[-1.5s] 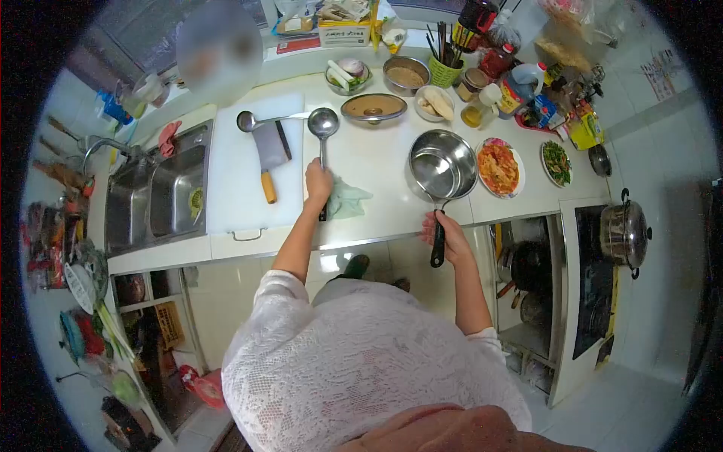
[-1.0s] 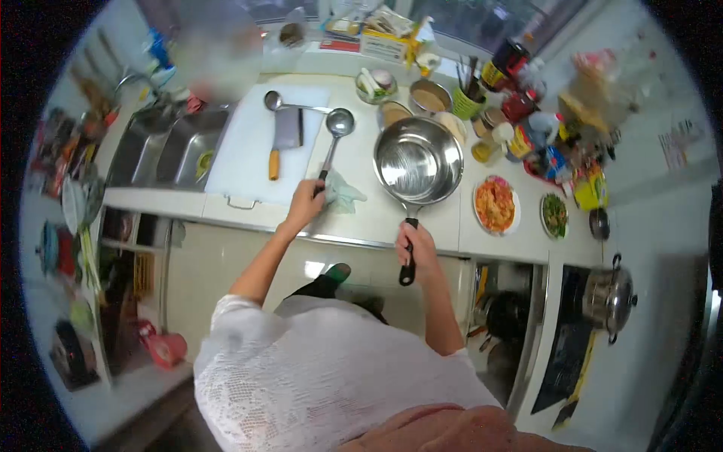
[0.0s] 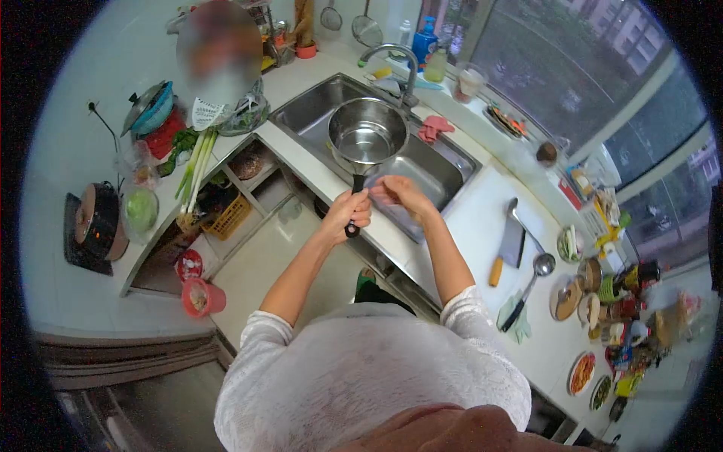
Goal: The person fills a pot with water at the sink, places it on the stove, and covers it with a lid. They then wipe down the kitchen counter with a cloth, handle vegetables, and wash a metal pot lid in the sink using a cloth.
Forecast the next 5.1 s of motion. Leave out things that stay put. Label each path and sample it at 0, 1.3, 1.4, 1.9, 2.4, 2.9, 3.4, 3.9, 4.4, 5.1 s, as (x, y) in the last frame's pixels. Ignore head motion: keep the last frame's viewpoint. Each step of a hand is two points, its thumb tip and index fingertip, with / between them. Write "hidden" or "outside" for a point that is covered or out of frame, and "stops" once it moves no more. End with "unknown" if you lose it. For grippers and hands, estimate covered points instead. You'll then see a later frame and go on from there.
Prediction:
steel saucepan with black handle: (367, 136) (344, 70) (344, 70) (350, 73) (346, 74) (344, 75) (337, 74) (329, 81) stops
metal faucet lever: (404, 113) (393, 117) (394, 118) (394, 118) (394, 119) (394, 119) (391, 114) (390, 114) (391, 115) (395, 118)
left hand: (365, 192)/(363, 200) (336, 101)/(328, 107) (336, 101)/(328, 106) (342, 103)/(334, 109) (339, 105)/(330, 110) (336, 107)/(327, 111) (326, 104)/(317, 108) (318, 109)/(309, 113) stops
right hand: (385, 177)/(375, 183) (386, 124)/(393, 126) (388, 125)/(394, 126) (380, 127)/(392, 118) (381, 128)/(393, 120) (383, 123)/(400, 119) (381, 111)/(387, 117) (386, 110)/(385, 115) (386, 112)/(386, 117) (387, 110)/(393, 119)

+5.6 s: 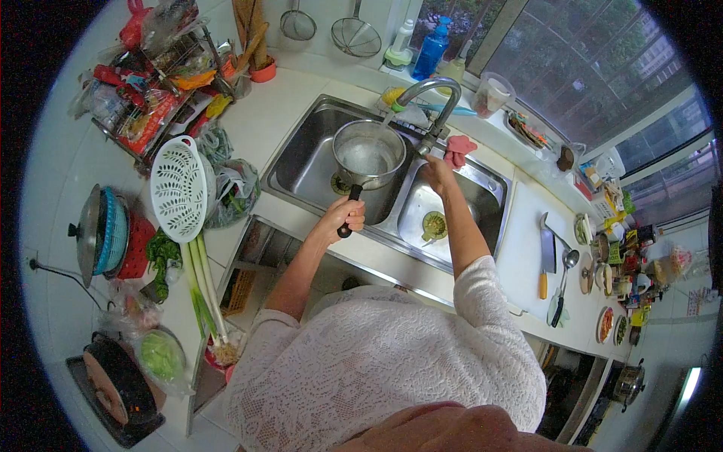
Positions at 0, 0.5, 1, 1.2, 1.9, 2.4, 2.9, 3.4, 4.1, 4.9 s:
steel saucepan with black handle: (368, 153) (374, 148) (395, 153) (411, 161) (549, 259) (591, 353) (584, 415) outside outside outside
metal faucet lever: (423, 153) (435, 150) (440, 147) (440, 147) (440, 147) hidden hidden hidden hidden hidden
left hand: (362, 202)/(354, 207) (364, 204)/(358, 208) (384, 211)/(377, 214) (404, 222)/(396, 224) (527, 310)/(519, 310) (575, 375)/(572, 375) (585, 419)/(585, 416) outside outside outside
right hand: (425, 154)/(427, 159) (452, 138)/(445, 136) (454, 182)/(448, 182) (465, 196)/(458, 195) (537, 299)/(528, 292) (576, 371)/(571, 366) (585, 413)/(581, 415) outside outside outside

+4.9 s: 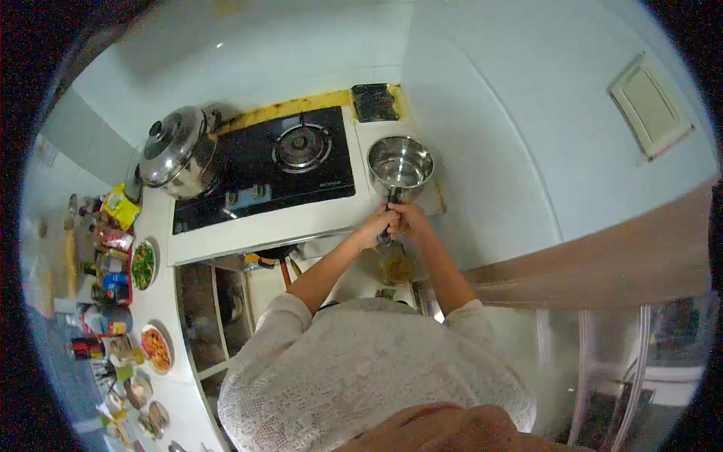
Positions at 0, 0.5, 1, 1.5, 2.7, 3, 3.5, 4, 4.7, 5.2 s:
steel saucepan with black handle: (400, 166) (401, 148) stops
glass pot lid: (157, 417) (157, 417) (157, 417) (157, 417) (160, 421) (155, 431) (176, 413) (258, 339) (359, 235) (368, 156)
left hand: (398, 214)/(394, 215) (391, 201)/(390, 203) (260, 270)/(263, 267) (189, 408)/(189, 403) outside (171, 451)/(171, 445) (168, 420)/(176, 414) (232, 345)/(258, 341) (343, 228)/(355, 219) (360, 143)/(347, 135)
right hand: (389, 205)/(386, 205) (389, 186)/(388, 184) (292, 225)/(296, 208) (185, 374)/(180, 367) (161, 418)/(163, 419) (158, 429)/(159, 428) (189, 421)/(184, 417) (283, 363)/(281, 354) (390, 272)/(372, 270) (390, 227)/(383, 224)

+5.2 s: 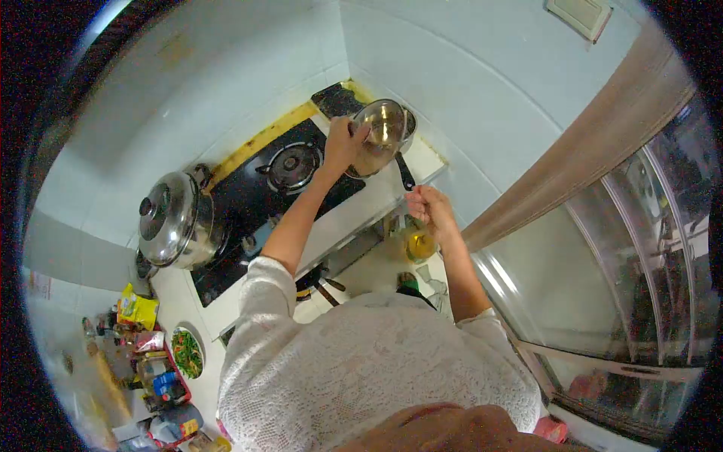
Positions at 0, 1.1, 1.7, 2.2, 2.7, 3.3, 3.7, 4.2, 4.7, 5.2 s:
glass pot lid: (374, 138) (388, 123) (382, 122) stops
left hand: (367, 127)/(350, 126) (397, 114)/(381, 103) (341, 198)/(331, 189) (341, 410)/(329, 414) outside outside outside outside outside outside
right hand: (424, 188)/(415, 190) (440, 148)/(434, 150) (411, 140)/(408, 139) (327, 336)/(320, 334) outside outside outside outside outside outside

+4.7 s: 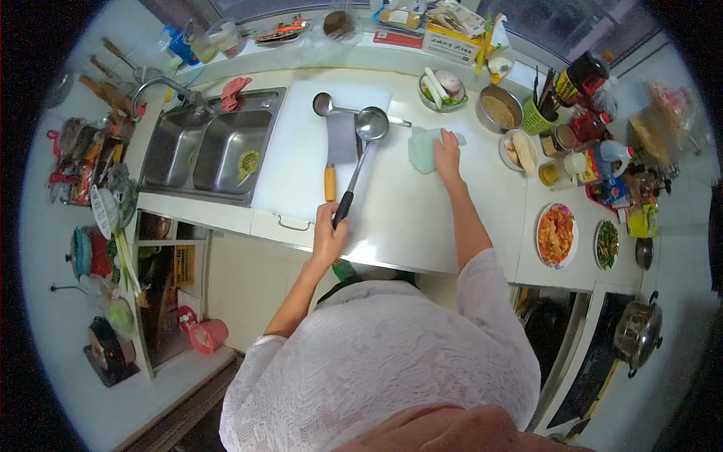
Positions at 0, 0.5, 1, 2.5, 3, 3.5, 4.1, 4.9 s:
large ladle with black handle: (357, 168) (322, 175) (335, 161) (337, 152) (329, 162) (394, 162) (440, 172) (419, 167)
light green cloth: (429, 148) (426, 146) (461, 158) (421, 169) (392, 201) (494, 250) (500, 221) (501, 208)
left hand: (343, 221)/(340, 210) (322, 226)/(315, 214) (332, 215)/(327, 204) (332, 207)/(328, 197) (327, 218)/(322, 208) (375, 215)/(373, 204) (418, 216)/(416, 204) (400, 213)/(398, 203)
right hand: (438, 140)/(442, 127) (409, 149)/(417, 132) (454, 155)/(459, 145) (421, 174)/(413, 163) (387, 214)/(378, 206) (485, 251)/(486, 242) (485, 223)/(489, 213) (481, 210)/(484, 199)

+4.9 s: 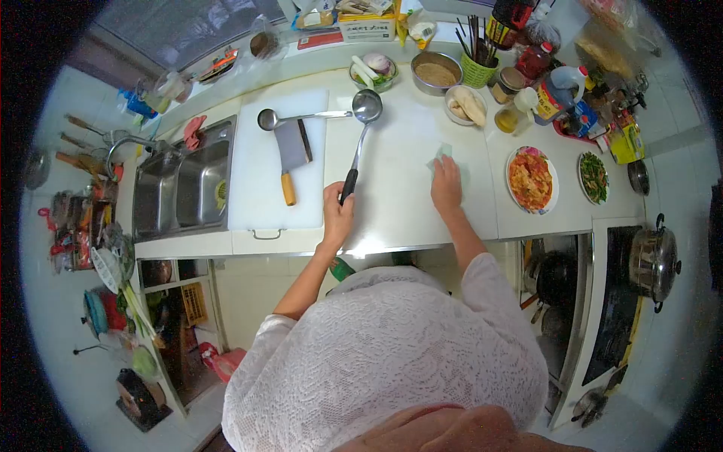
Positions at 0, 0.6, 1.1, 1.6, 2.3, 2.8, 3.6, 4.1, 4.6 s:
large ladle with black handle: (358, 148) (339, 153) (389, 104) stops
light green cloth: (443, 162) (439, 174) (439, 174) (439, 174) (341, 142) (316, 136) (381, 222) (303, 263) (394, 268)
left hand: (349, 196)/(345, 187) (345, 199)/(342, 186) (341, 218)/(339, 209) (331, 213)/(330, 203) (323, 215)/(320, 206) (268, 227)/(269, 220) (266, 243)/(270, 236) (268, 296)/(271, 291) (234, 294)/(238, 290)
right hand: (438, 173)/(438, 161) (336, 179)/(335, 187) (388, 123)/(398, 127) (417, 140)/(425, 133) (353, 150)/(351, 136) (336, 143)/(333, 129) (409, 211)/(411, 196) (327, 239)/(322, 229) (425, 248)/(425, 242)

